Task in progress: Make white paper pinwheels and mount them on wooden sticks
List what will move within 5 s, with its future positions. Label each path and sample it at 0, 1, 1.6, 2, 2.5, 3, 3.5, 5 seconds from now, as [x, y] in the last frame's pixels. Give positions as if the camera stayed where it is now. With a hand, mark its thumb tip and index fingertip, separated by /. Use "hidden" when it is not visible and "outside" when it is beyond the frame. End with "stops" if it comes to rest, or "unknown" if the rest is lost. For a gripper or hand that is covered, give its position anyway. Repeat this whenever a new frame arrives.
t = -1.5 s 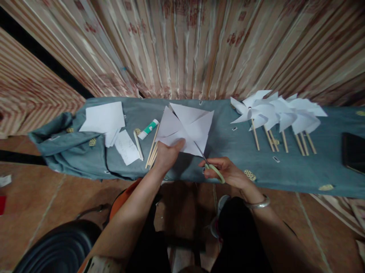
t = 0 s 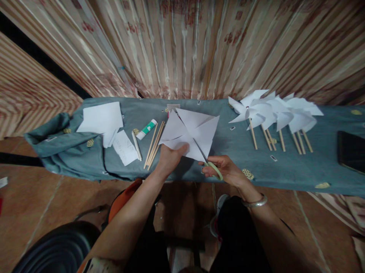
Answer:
white paper square with diagonal cuts: [189, 133] [189, 135] [191, 131] [207, 144] stops
green-handled scissors: [206, 161] [208, 161] [226, 164] [243, 154] [247, 154] [243, 147] [248, 151] [248, 151]
left hand: [190, 144]/[184, 134] [190, 144]/[186, 135] [193, 140]/[186, 129] [209, 152]/[204, 144] [194, 148]/[194, 130] [207, 165]/[211, 156] [207, 165]/[211, 156] [175, 155]/[177, 141]
right hand: [200, 173]/[198, 168] [201, 173]/[200, 168] [219, 170]/[220, 164] [242, 160]/[249, 150] [247, 156]/[253, 154] [238, 153]/[234, 148] [221, 159]/[212, 159] [211, 161]/[202, 160]

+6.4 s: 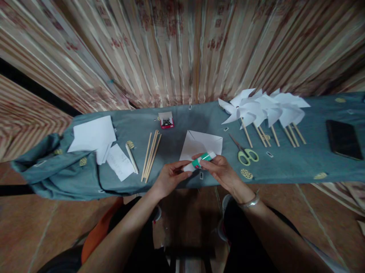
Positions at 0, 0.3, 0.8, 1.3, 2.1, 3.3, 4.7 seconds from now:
green and white glue stick: [201, 161] [208, 149] [216, 139] [219, 136] [217, 137] [209, 142] [208, 147]
white glue stick cap: [189, 168] [195, 156] [177, 146] [173, 145] [167, 144] stops
left hand: [193, 173]/[193, 163] [195, 163]/[191, 150] [176, 147]/[178, 142] [177, 149]/[177, 135] [207, 170]/[206, 154] unknown
right hand: [200, 161]/[196, 158] [208, 147]/[205, 148] [220, 131]/[214, 137] [219, 135]/[216, 138] [209, 141]/[212, 141] [204, 148]/[207, 145] [203, 152]/[205, 148]

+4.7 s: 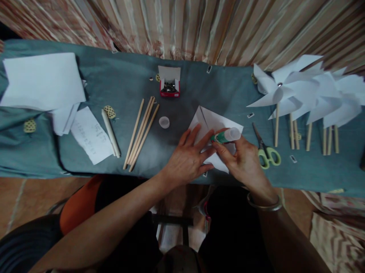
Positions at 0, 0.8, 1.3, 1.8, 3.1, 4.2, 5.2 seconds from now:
green and white glue stick: [224, 137] [227, 137] [230, 134] [229, 131] [230, 135] [239, 132] [228, 150]
white glue stick cap: [164, 122] [164, 122] [164, 122] [164, 122] [164, 122] [166, 122] [198, 147]
left hand: [213, 167]/[217, 147] [213, 168]/[220, 146] [213, 168]/[219, 147] [213, 168]/[219, 147] [214, 168]/[219, 147] [166, 126]/[172, 117] [201, 154]/[204, 139]
right hand: [214, 144]/[217, 137] [220, 145]/[220, 138] [220, 142]/[222, 135] [219, 137]/[221, 133] [221, 143]/[222, 138] [244, 129]/[233, 126] [239, 157]/[238, 146]

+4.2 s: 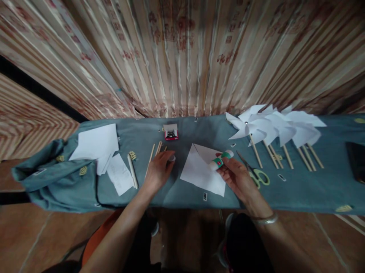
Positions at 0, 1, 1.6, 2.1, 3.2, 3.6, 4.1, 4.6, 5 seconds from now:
white paper square with diagonal cuts: [205, 168] [205, 168] [205, 168] [205, 168] [205, 168] [208, 168] [207, 167] [211, 172] [210, 171]
green and white glue stick: [221, 160] [215, 173] [214, 175] [213, 175] [175, 159] stops
white glue stick cap: [172, 158] [194, 174] [197, 176] [196, 178] [167, 167] stops
left hand: [172, 161]/[175, 154] [198, 179]/[198, 168] [198, 180]/[201, 169] [198, 181]/[201, 170] [172, 167]/[169, 165] [196, 189]/[197, 179] [206, 189]/[207, 186] [208, 193]/[210, 190] [208, 194]/[212, 189]
right hand: [223, 158]/[218, 156] [221, 178]/[222, 170] [219, 179]/[220, 172] [219, 179]/[220, 173] [220, 172]/[220, 167] [224, 178]/[220, 173] [228, 185]/[215, 176] [218, 186]/[218, 187] [215, 182]/[215, 184]

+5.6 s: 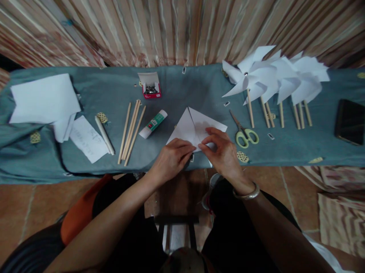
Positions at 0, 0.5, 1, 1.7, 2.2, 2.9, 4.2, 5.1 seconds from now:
left hand: [192, 153]/[198, 151] [192, 153]/[198, 150] [191, 153]/[198, 150] [193, 153]/[196, 150] [181, 143]/[185, 141] [195, 158]/[194, 157] [197, 167]/[202, 160] [196, 166]/[202, 159]
right hand: [201, 144]/[202, 145] [201, 146]/[193, 136] [202, 147]/[193, 138] [203, 148]/[191, 138] [215, 137]/[212, 126] [224, 143]/[213, 134] [202, 149]/[202, 142] [204, 145]/[204, 148]

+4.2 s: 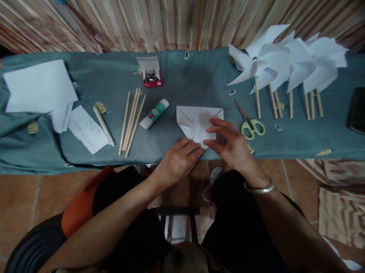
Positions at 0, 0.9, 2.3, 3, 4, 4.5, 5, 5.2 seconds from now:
left hand: [200, 158]/[205, 152] [199, 158]/[205, 150] [199, 156]/[203, 150] [199, 156]/[204, 151] [200, 155]/[204, 151] [187, 144]/[194, 140] [179, 139]/[187, 135] [175, 137]/[184, 133]
right hand: [205, 140]/[205, 133] [207, 137]/[206, 139] [207, 137]/[202, 134] [206, 139]/[194, 129] [214, 140]/[198, 127] [224, 121]/[220, 109] [218, 121]/[215, 108] [219, 124]/[218, 116]

